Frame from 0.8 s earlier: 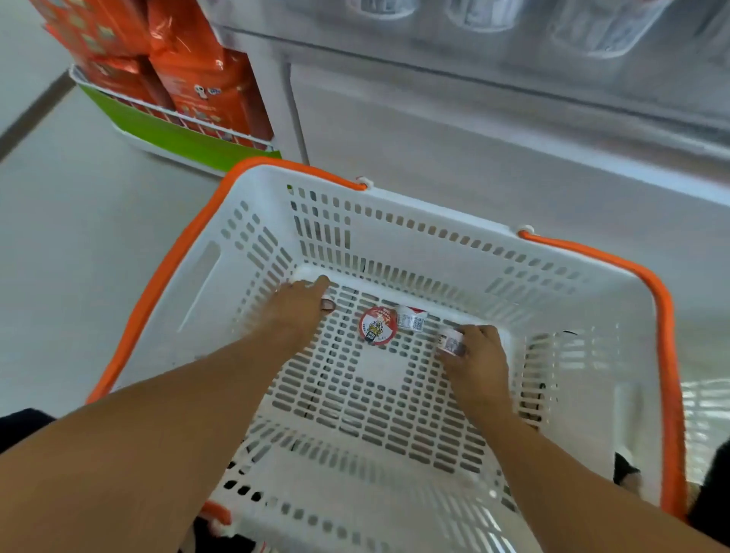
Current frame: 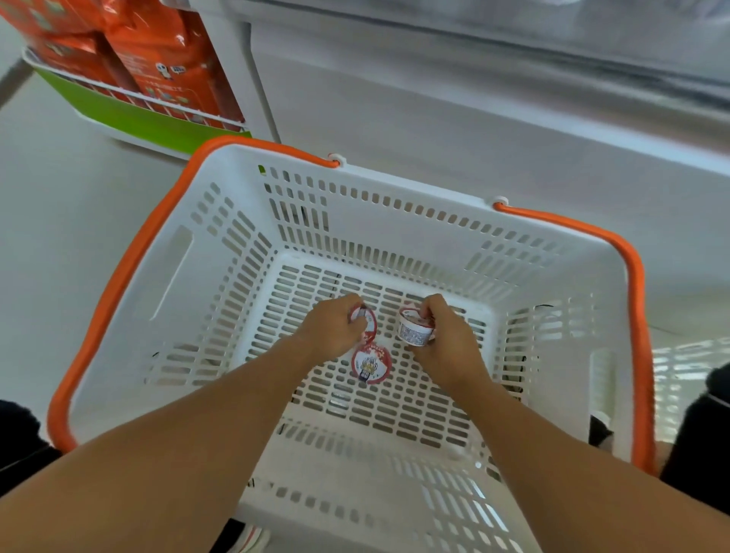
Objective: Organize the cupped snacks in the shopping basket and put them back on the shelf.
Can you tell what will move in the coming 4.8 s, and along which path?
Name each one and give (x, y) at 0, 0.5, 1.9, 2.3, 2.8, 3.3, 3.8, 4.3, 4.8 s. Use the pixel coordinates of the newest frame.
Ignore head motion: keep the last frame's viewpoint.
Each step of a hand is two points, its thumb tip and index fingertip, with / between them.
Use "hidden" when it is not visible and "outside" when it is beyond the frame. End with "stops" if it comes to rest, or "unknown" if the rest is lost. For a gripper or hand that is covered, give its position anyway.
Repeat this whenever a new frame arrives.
small white snack cup with red-rimmed lid: (363, 323) (354, 323) hidden hidden outside outside outside stops
small white snack cup with red-rimmed lid: (415, 327) (449, 309) outside outside outside stops
small white snack cup with red-rimmed lid: (370, 364) (370, 364) (370, 364) (370, 364) (370, 364) (370, 364) (370, 364) (378, 379) (334, 321)
small white snack cup with red-rimmed lid: (392, 303) (392, 303) (392, 303) (392, 303) (392, 303) (392, 303) (392, 303) (393, 314) (395, 326)
right hand: (416, 342)/(423, 325) (430, 334)/(439, 298) outside unknown

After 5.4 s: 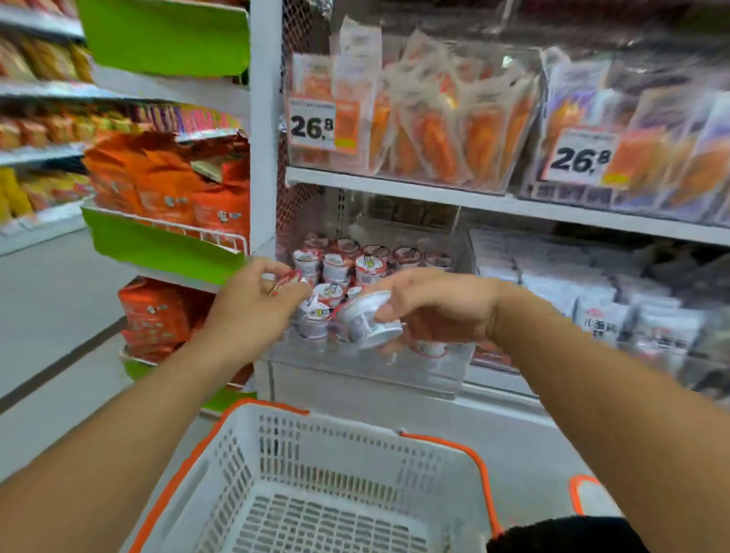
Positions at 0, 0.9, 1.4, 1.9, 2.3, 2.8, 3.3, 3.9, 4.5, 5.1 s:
small white snack cup with red-rimmed lid: (285, 285) (352, 278) (335, 274) (361, 257) (432, 277) (440, 280) (436, 271) stops
small white snack cup with red-rimmed lid: (367, 320) (393, 271) (397, 270) (402, 269) stops
clear plastic display bin: (365, 325) (365, 325) (365, 325) (365, 325) (365, 325) (365, 325) (365, 325) (359, 314) (370, 283) (371, 290)
left hand: (313, 283)/(299, 274) (368, 299)/(350, 269) (354, 297)/(335, 265) (370, 286)/(342, 237) (380, 305)/(377, 284) (379, 311)/(375, 298) (363, 345)/(362, 325) (326, 335)/(322, 331) (338, 293)/(338, 289) (334, 302)/(336, 299)
right hand: (371, 328)/(349, 322) (405, 279)/(407, 266) (372, 276)/(350, 252) (366, 264)/(355, 264) (443, 261)/(440, 260) (438, 263)/(434, 258) (451, 247)/(447, 251) (424, 332)/(419, 324) (432, 297)/(428, 297) (431, 308)/(423, 306)

